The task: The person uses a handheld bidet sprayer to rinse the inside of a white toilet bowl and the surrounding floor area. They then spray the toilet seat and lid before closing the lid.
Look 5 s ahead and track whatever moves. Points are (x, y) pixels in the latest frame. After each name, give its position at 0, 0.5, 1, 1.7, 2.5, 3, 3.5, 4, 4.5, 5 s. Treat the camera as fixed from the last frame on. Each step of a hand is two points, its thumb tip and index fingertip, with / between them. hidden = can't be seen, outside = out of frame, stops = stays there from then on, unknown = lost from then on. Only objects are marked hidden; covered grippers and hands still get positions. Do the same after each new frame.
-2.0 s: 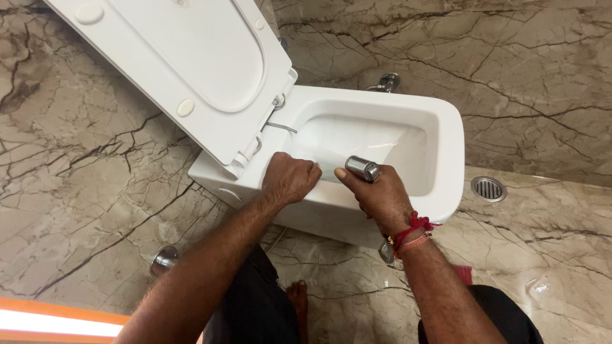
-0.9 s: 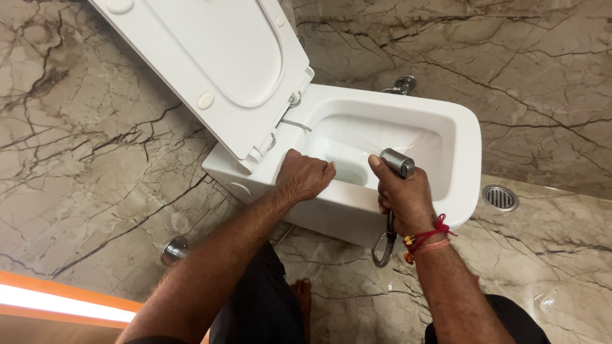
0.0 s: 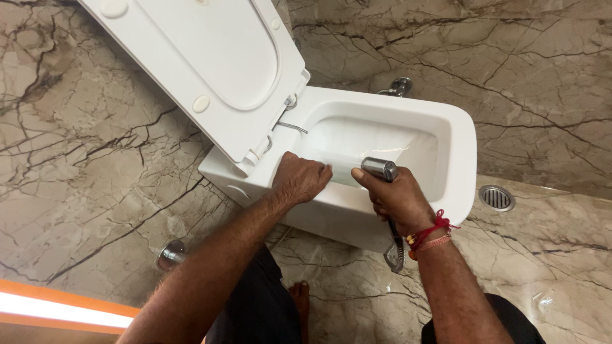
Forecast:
chrome handheld bidet sprayer: (380, 169) (381, 168) (391, 166) (402, 163) (482, 168) (503, 186) (504, 190) (501, 192) (487, 194) (481, 195)
left hand: (330, 168)/(314, 187) (325, 163)/(318, 163) (326, 163)/(317, 167) (328, 164)/(318, 173) stops
right hand: (354, 174)/(369, 190) (355, 173)/(368, 190) (365, 167)/(370, 179) (375, 160)/(380, 174) (449, 163)/(454, 177) (469, 183)/(474, 199) (471, 186)/(474, 202) (468, 190)/(475, 203) (456, 196)/(468, 211) (450, 198)/(464, 208)

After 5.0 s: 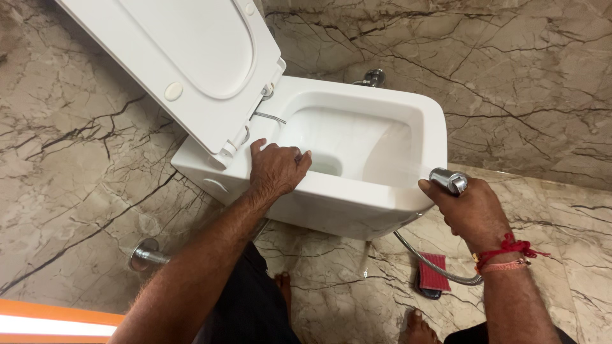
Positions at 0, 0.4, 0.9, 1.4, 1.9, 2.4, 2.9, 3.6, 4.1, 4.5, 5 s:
chrome handheld bidet sprayer: (449, 181) (448, 181) (443, 179) (442, 179) (441, 179) (439, 181) (455, 170) (462, 175) (492, 149) (507, 163) (512, 170)
left hand: (308, 156)/(295, 167) (309, 156)/(296, 167) (313, 159)/(293, 178) (313, 160)/(293, 179) (313, 159)/(294, 178) (313, 159)/(293, 177) (313, 159)/(294, 177) (468, 199)/(455, 159) (482, 164)/(480, 175) (487, 169)/(484, 186) (493, 178)/(482, 195)
right hand: (422, 185)/(434, 194) (421, 185)/(433, 194) (416, 183)/(428, 197) (415, 183)/(430, 197) (415, 186)/(427, 194) (410, 189)/(424, 202) (429, 174)/(440, 190) (488, 149)/(458, 163) (578, 132)/(521, 132) (568, 156)/(517, 140) (544, 170)/(530, 158)

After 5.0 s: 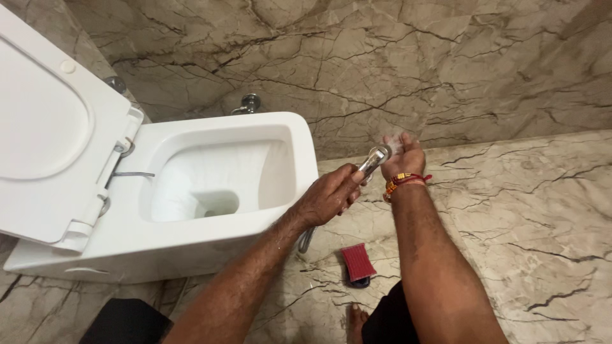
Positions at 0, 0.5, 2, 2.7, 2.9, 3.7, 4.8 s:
chrome handheld bidet sprayer: (374, 161) (380, 172) (383, 178) (384, 176) (382, 175) (384, 181) (368, 158)
left hand: (361, 172)/(361, 188) (365, 183)/(361, 195) (368, 188)/(358, 204) (370, 190)/(357, 203) (369, 188)/(357, 201) (371, 193)/(357, 205) (360, 175)/(356, 184)
right hand: (414, 143)/(402, 135) (409, 145)/(416, 136) (375, 166)/(387, 134) (359, 168)/(369, 138) (371, 148)/(373, 141) (423, 131)/(414, 122) (389, 134)/(381, 137)

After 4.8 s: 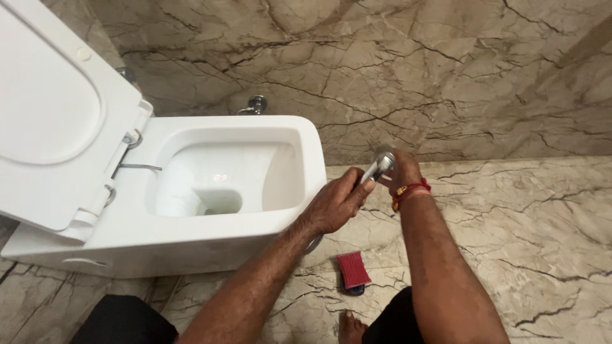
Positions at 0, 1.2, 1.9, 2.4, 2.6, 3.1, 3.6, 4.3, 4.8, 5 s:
chrome handheld bidet sprayer: (379, 166) (383, 146) (364, 157) (360, 151) (362, 151) (358, 154) (360, 155) (357, 156) stops
left hand: (371, 181)/(365, 191) (326, 172)/(312, 155) (320, 194)/(296, 184) stops
right hand: (394, 146)/(386, 148) (407, 126)/(378, 147) (372, 136)/(355, 156) (372, 132)/(351, 154) (375, 132)/(353, 154) (369, 135)/(351, 159) (370, 135)/(352, 160) (367, 137)/(349, 163) (362, 139)/(348, 166) (361, 140)/(346, 166)

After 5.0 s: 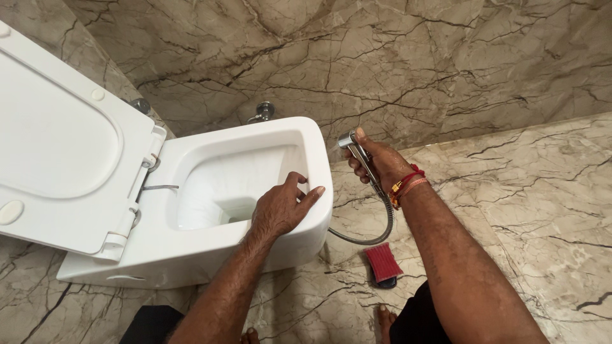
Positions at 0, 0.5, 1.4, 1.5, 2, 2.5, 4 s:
chrome handheld bidet sprayer: (355, 148) (353, 149) (376, 150) (372, 149) (369, 148) (364, 146) (360, 149)
right hand: (359, 128)/(349, 157) (358, 128)/(348, 158) (356, 134)/(365, 157) (351, 149)/(364, 158) (350, 155)/(365, 161) (352, 159)/(361, 161) (349, 163)/(358, 164)

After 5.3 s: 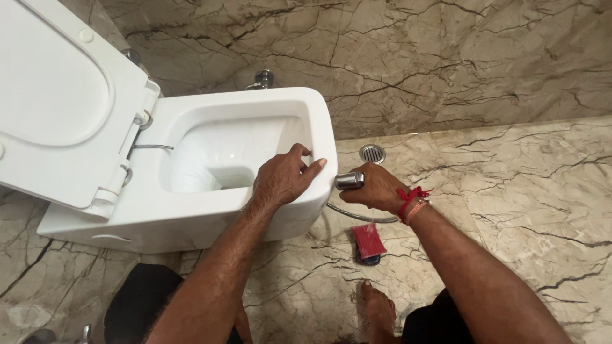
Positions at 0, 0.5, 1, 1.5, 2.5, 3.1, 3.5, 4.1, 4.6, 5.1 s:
chrome handheld bidet sprayer: (350, 181) (348, 198) (344, 200) (342, 199) (360, 150) (357, 123) (366, 116) (372, 118) (366, 135) (363, 148)
right hand: (345, 197)/(358, 200) (344, 211)/(353, 207) (337, 214)/(347, 214) (336, 213)/(346, 212) (351, 163)/(360, 171) (347, 134)/(350, 136) (354, 125)/(358, 132) (358, 128)/(364, 134) (357, 149)/(366, 155) (358, 163)/(365, 166)

